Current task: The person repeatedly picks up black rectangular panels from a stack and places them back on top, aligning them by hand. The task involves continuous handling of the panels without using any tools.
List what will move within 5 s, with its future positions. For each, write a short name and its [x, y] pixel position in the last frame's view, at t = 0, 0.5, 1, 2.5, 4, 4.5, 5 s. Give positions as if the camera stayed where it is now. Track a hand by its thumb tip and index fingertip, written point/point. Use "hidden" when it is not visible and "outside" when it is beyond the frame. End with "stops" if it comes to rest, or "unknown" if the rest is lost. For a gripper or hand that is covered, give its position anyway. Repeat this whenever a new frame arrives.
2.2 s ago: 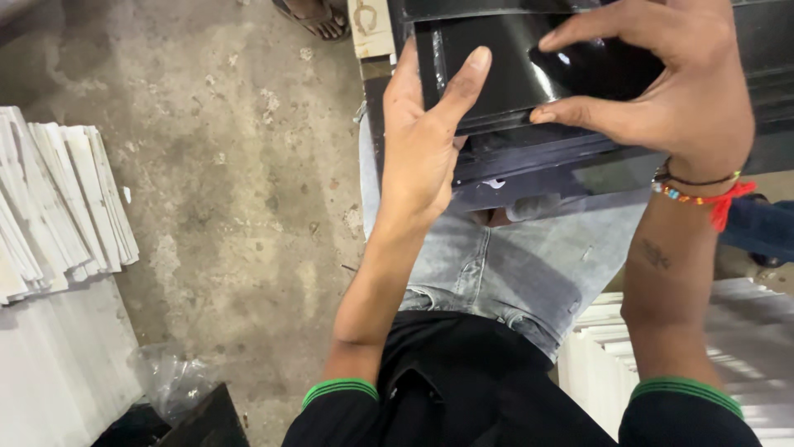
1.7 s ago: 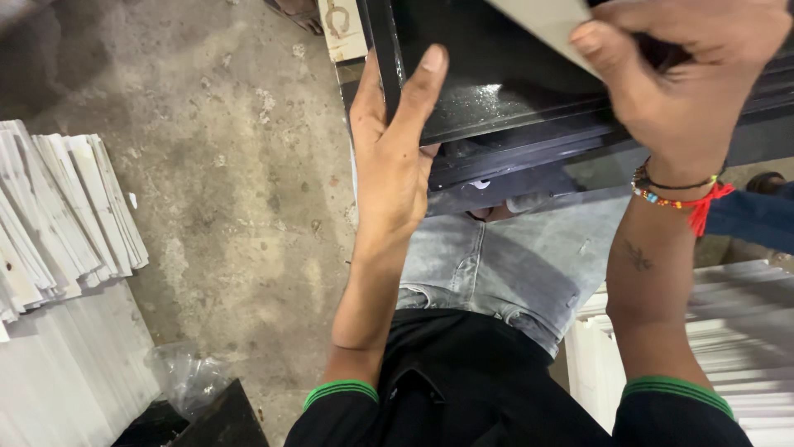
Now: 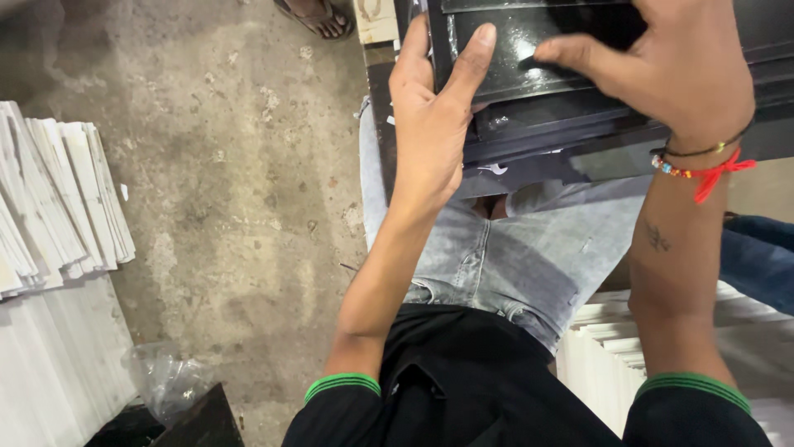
black rectangular panel: [589, 43] [582, 48] [574, 43] [591, 38] [569, 44] [593, 33] [593, 42]
glossy black flexible sheet: [552, 43] [559, 36] [677, 16] [560, 11] [568, 8] [562, 12] [556, 15]
left hand: [485, 37]/[477, 16] [497, 25]/[480, 29] [458, 51]/[445, 13] [481, 49]/[478, 35] [464, 42]/[469, 32] [476, 31]/[470, 37] [476, 42]/[477, 41]
right hand: [555, 66]/[593, 4] [558, 98]/[592, 3] [618, 14]/[629, 12] [560, 52]/[587, 7] [607, 16]/[620, 8] unknown

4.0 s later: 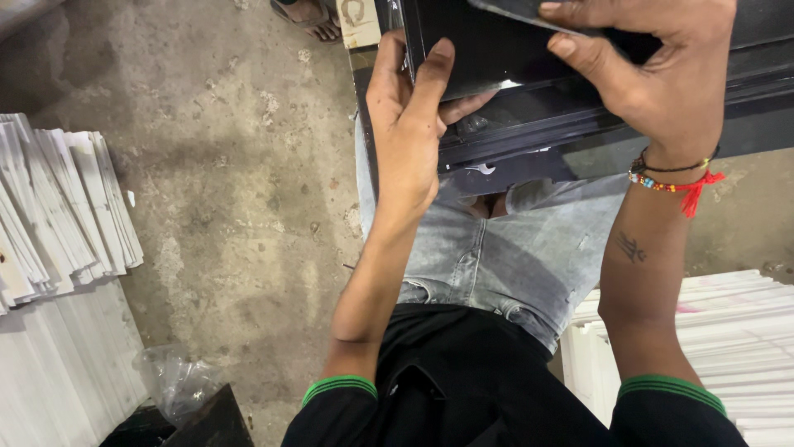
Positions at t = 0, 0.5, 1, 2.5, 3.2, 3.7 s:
black rectangular panel: [546, 50] [568, 38] [571, 46] [562, 39] [569, 21] [557, 37]
glossy black flexible sheet: [546, 12] [541, 16] [536, 19] [593, 5] [550, 16] [522, 23]
left hand: [439, 52]/[445, 41] [451, 41]/[446, 46] [451, 52]/[453, 50] [417, 28]/outside [453, 17]/[449, 3] [427, 50]/[449, 24]

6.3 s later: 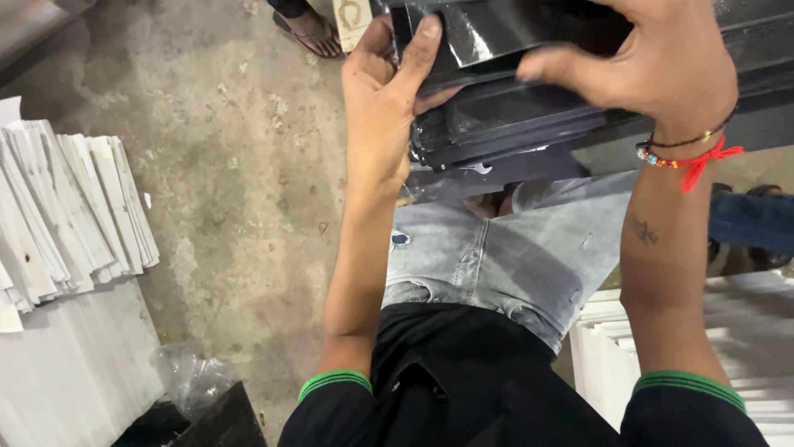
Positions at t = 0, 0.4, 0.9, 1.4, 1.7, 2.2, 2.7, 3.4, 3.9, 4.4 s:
black rectangular panel: [558, 50] [555, 46] [554, 45] [557, 43] [552, 27] [541, 45] [546, 49] [536, 43] [538, 31] [567, 30]
glossy black flexible sheet: [533, 25] [531, 17] [531, 16] [528, 12] [516, 11] [501, 11] [516, 39] [531, 11] [645, 9] hidden
left hand: [432, 24]/[434, 16] [425, 5]/[431, 19] [426, 6]/[436, 18] [428, 2]/[438, 14] [390, 7]/[429, 11] [425, 37]/[446, 19] [427, 38]/[444, 26] [384, 3]/[430, 24] [411, 19]/[428, 34] [427, 20]/[434, 43]
right hand: [554, 55]/[575, 3] [574, 47]/[601, 5] [604, 24]/outside unknown

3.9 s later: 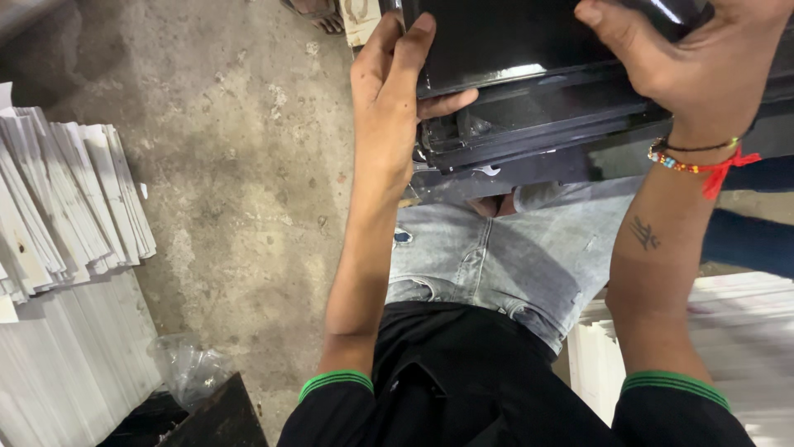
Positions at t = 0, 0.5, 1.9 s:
black rectangular panel: [552, 35] [582, 33] [550, 55]
glossy black flexible sheet: [664, 12] hidden [533, 22]
left hand: [419, 19]/[436, 35] [435, 20]/[442, 44] [423, 3]/[443, 28]
right hand: [623, 39]/[651, 30] [630, 27]/[663, 14] [595, 56]/[629, 31]

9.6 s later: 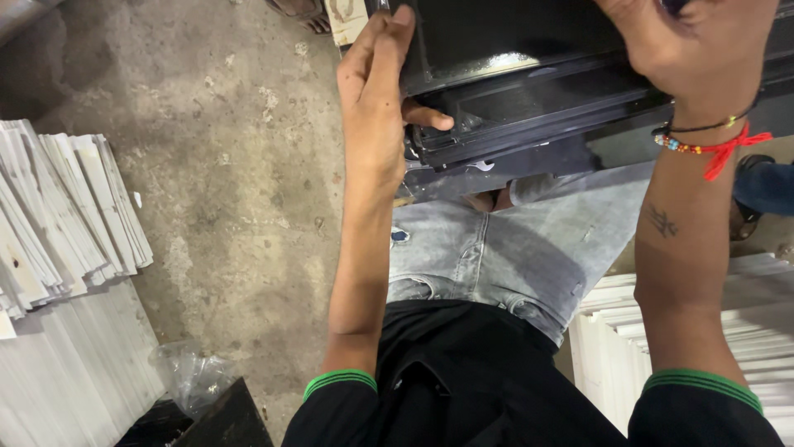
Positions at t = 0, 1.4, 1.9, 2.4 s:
black rectangular panel: [540, 32] [560, 27] [552, 38] [537, 50]
left hand: [393, 21]/[422, 35] [413, 5]/[427, 44] [415, 2]/[425, 43] outside/[412, 43]

